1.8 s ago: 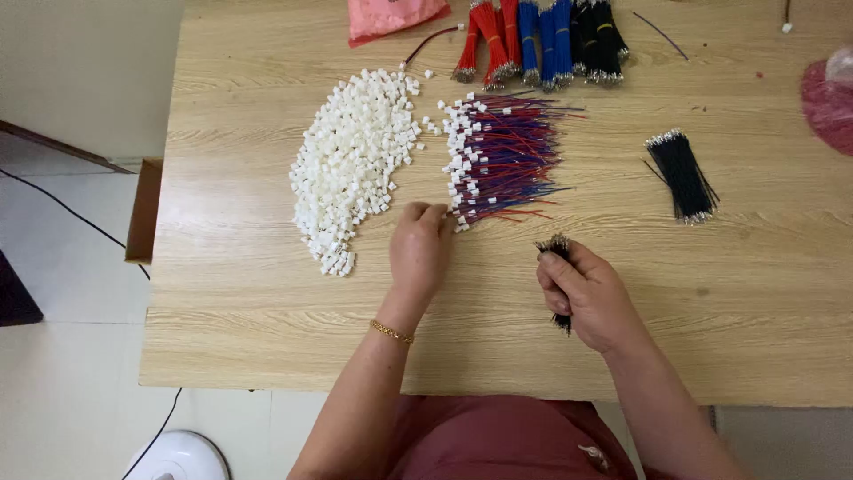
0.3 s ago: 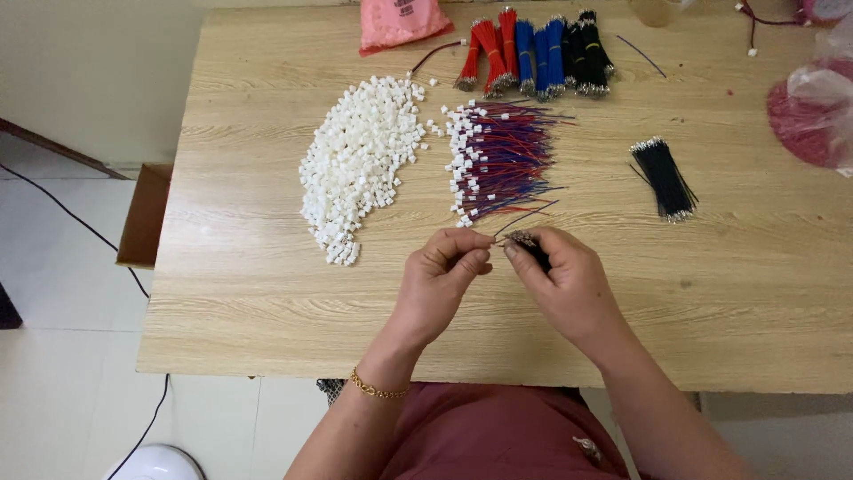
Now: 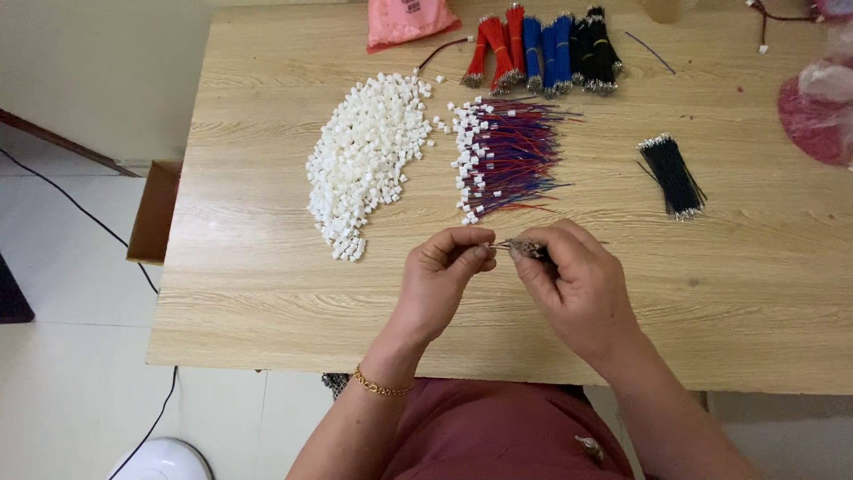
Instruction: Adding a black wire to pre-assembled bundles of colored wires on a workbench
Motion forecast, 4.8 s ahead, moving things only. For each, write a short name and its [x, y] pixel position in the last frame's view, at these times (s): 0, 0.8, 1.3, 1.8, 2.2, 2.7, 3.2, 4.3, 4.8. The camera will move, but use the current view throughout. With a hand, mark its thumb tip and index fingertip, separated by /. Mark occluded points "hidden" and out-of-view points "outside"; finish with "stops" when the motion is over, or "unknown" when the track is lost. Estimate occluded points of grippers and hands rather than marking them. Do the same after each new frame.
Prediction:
bunch of black wires: [533, 251] [529, 251] [524, 251] [516, 259] [556, 223] [544, 221] [530, 229] [519, 250] [516, 254]
white connector with colored wires: [507, 244] [500, 249] [495, 254] [495, 261] [491, 278] [492, 289] stops
white connector with colored wires: [507, 209] [507, 209] [507, 209] [507, 209] [507, 209] [506, 198] [501, 203] [497, 244] [491, 253]
left hand: [484, 250]/[490, 235] [484, 252]/[482, 231] [477, 256]/[476, 233] [483, 262]/[479, 243] [457, 280]/[460, 265] [475, 221]/[469, 204] [471, 219]/[466, 207] [476, 248]/[483, 239] [475, 257]/[476, 238]
right hand: [517, 249]/[518, 241] [516, 253]/[518, 244] [505, 254]/[508, 250] [500, 264]/[503, 255] [541, 222]/[538, 229] [530, 216]/[535, 233] [515, 230]/[515, 234] [503, 256]/[502, 252] [499, 254]/[505, 249]

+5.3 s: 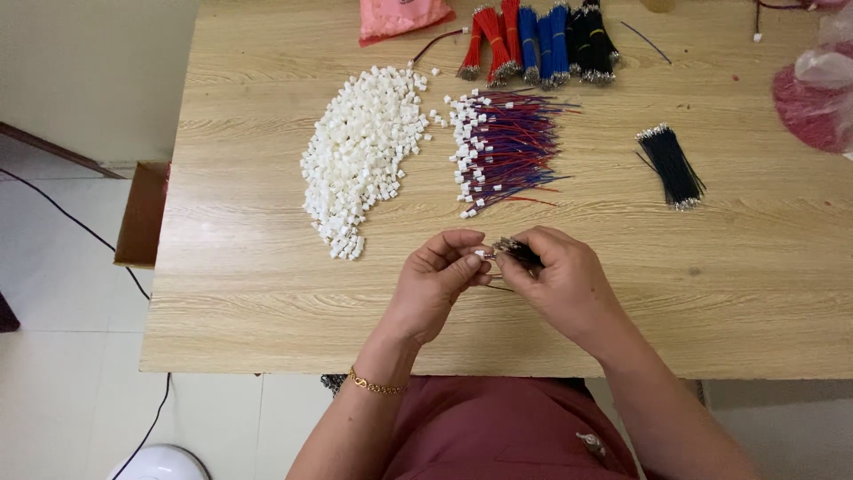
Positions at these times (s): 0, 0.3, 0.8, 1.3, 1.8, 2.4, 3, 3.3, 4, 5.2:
bunch of black wires: [522, 255] [517, 257] [506, 255] [570, 207] [550, 219] [537, 245] [527, 248] [518, 252] [520, 254] [512, 257]
white connector with colored wires: [493, 255] [491, 259] [485, 265] [495, 278] [495, 278] [495, 278] [495, 278] [495, 278] [495, 278] hidden
white connector with colored wires: hidden hidden [505, 197] [510, 195] [515, 190] [517, 241] [502, 251] [491, 249] [491, 256] [495, 261]
left hand: [477, 258]/[478, 239] [483, 260]/[483, 241] [484, 267]/[484, 250] [474, 224]/[473, 215] [482, 209]/[480, 196] [502, 254]/[502, 240] [482, 255]/[487, 249] [472, 252]/[479, 243] [471, 251]/[479, 244] [481, 257]/[487, 251]
right hand: [501, 255]/[507, 254] [499, 258]/[504, 251] [493, 262]/[494, 257] [564, 206]/[554, 216] [531, 220]/[533, 223] [516, 250]/[513, 241] [505, 258]/[508, 249] [498, 254]/[502, 248] [499, 256]/[507, 251] [496, 260]/[502, 251]

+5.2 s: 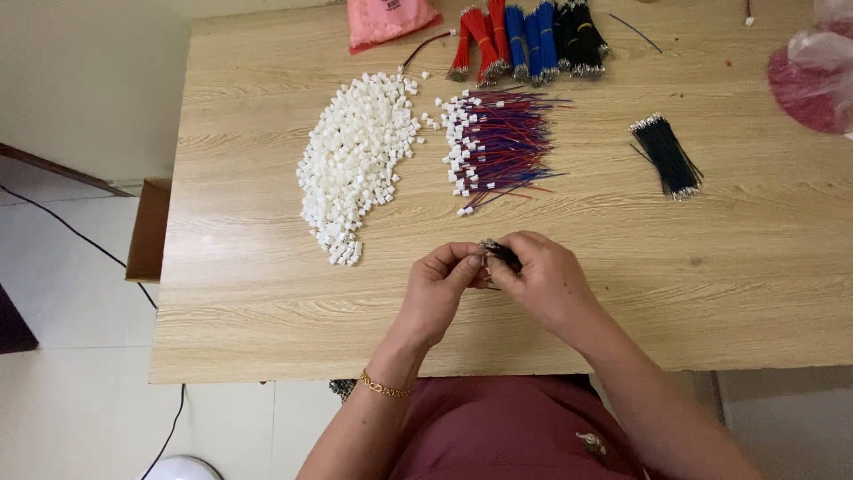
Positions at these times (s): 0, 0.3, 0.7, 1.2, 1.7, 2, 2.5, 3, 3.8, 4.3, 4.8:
bunch of black wires: [505, 256] [547, 214] [552, 210] [534, 218] [514, 245] [517, 246] [517, 251] [503, 256] [577, 190] [525, 209] [508, 247]
white connector with colored wires: [498, 199] [498, 199] [500, 195] [491, 193] [485, 240] [484, 250] [482, 251] [476, 258] [491, 244] [491, 244] hidden
white connector with colored wires: hidden hidden hidden hidden [486, 209] [486, 209] [486, 209] [486, 209] [488, 197] [471, 193] [481, 247]
left hand: [476, 257]/[482, 252] [461, 254]/[467, 248] [470, 220]/[467, 206] [474, 206]/[473, 199] [469, 245]/[473, 238] [470, 245]/[475, 243] [462, 245]/[475, 240] [462, 251]/[472, 244] [453, 205]/[445, 194] [447, 205]/[445, 198] [473, 249]/[476, 240]
right hand: [489, 260]/[495, 251] [535, 211]/[532, 216] [542, 207]/[541, 214] [517, 220]/[514, 226] [494, 252]/[496, 257] [494, 255]/[496, 253] [491, 254]/[495, 249] [483, 257]/[488, 256] [568, 190]/[557, 199] [514, 211]/[512, 224] [489, 251]/[489, 251]

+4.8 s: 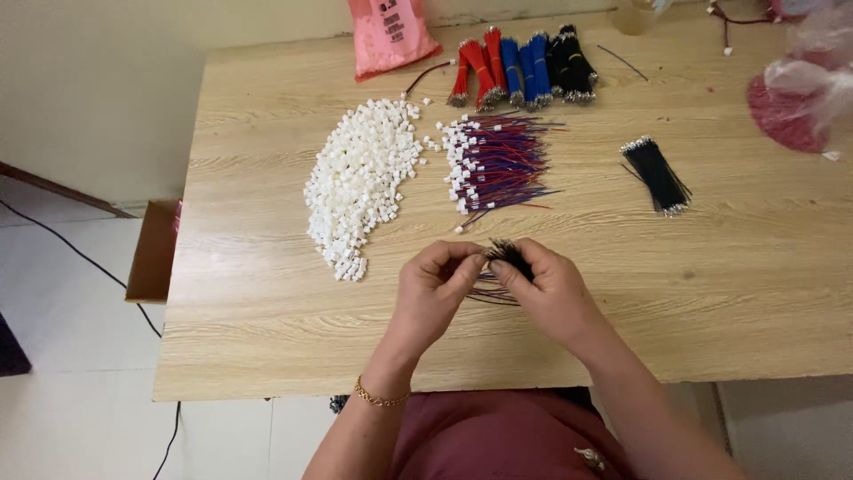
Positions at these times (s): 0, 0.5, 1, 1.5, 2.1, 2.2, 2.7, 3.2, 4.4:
bunch of black wires: [513, 259] [520, 267] [519, 272] [514, 268] [504, 268] [513, 245] [539, 226] [518, 242] [510, 267]
white connector with colored wires: [488, 259] [490, 274] [487, 272] [487, 272] [486, 278] [492, 267] [497, 262] hidden hidden
white connector with colored wires: [494, 212] [494, 212] [494, 212] [494, 212] [494, 212] [494, 212] [487, 213] [477, 239] [487, 271]
left hand: [481, 261]/[482, 252] [475, 271]/[483, 266] [466, 265]/[481, 259] [471, 268]/[484, 262] [478, 270]/[485, 267] [480, 262]/[483, 259] [468, 234]/[463, 225] [460, 240]/[459, 231] [473, 266]/[480, 262]
right hand: [496, 262]/[496, 262] [498, 275]/[499, 274] [494, 272]/[500, 267] [496, 272]/[503, 268] [495, 274]/[497, 269] [504, 251]/[498, 257] [529, 226]/[526, 242] [501, 251]/[498, 250] [497, 271]/[501, 269]

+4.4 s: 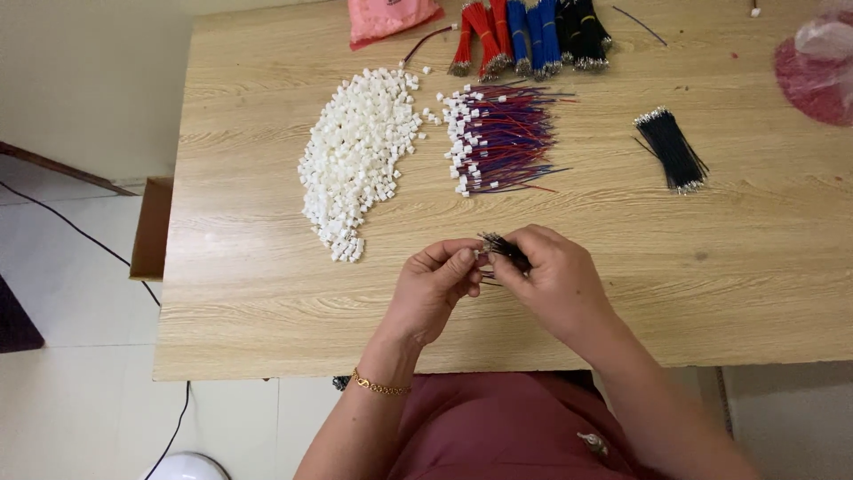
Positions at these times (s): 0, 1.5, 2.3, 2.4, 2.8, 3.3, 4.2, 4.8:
bunch of black wires: [509, 252] [535, 210] [515, 247] [516, 248] [517, 246] [512, 240] [505, 243] [552, 201]
white connector with colored wires: [504, 189] [499, 186] [489, 251] [487, 253] [485, 253] [484, 252] [485, 252] [498, 239]
left hand: [470, 249]/[478, 245] [469, 197]/[469, 190] [478, 254]/[481, 248] [473, 254]/[478, 245] [468, 249]/[477, 243] [465, 249]/[476, 243] [471, 249]/[472, 240] [464, 238]/[465, 227]
right hand: [495, 256]/[499, 254] [518, 217]/[521, 224] [496, 253]/[497, 255] [493, 254]/[494, 253] [491, 257]/[497, 255] [487, 252]/[495, 253] [492, 252]/[498, 250] [536, 208]/[529, 217]

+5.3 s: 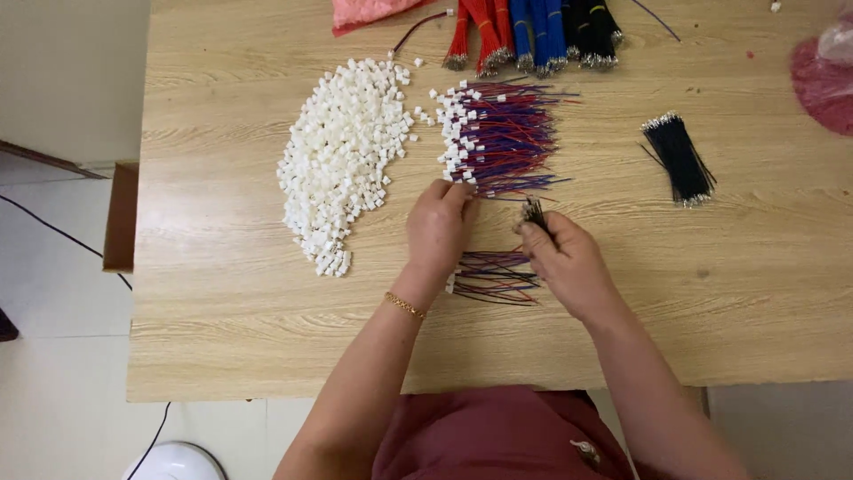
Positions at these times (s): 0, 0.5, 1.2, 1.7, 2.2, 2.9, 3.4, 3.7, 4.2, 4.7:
bunch of black wires: [536, 220] [529, 241] [516, 285] [514, 285] [502, 281] [567, 219] [555, 224] [552, 237] [528, 267] [527, 274]
white connector with colored wires: [507, 197] [494, 207] [482, 286] [486, 289] [482, 288] [503, 258] [503, 258] [503, 258] hidden hidden
white connector with colored wires: hidden hidden [511, 212] [511, 212] [511, 212] [523, 190] [521, 186] [516, 203] [504, 273] [502, 287]
left hand: [473, 204]/[471, 191] [465, 221]/[463, 210] [464, 280]/[469, 268] [469, 286]/[473, 274] [477, 286]/[481, 274] [491, 211]/[489, 197] [490, 200]/[487, 191] [482, 217]/[490, 206] [492, 273]/[495, 264] [488, 285]/[496, 276]
right hand: [525, 224]/[523, 238] [506, 241]/[508, 247] [492, 293]/[500, 284] [495, 300]/[502, 293] [487, 289]/[494, 283] [549, 214]/[549, 234] [538, 227]/[539, 242] [532, 242]/[533, 253] [511, 273]/[508, 275] [513, 284]/[511, 299]

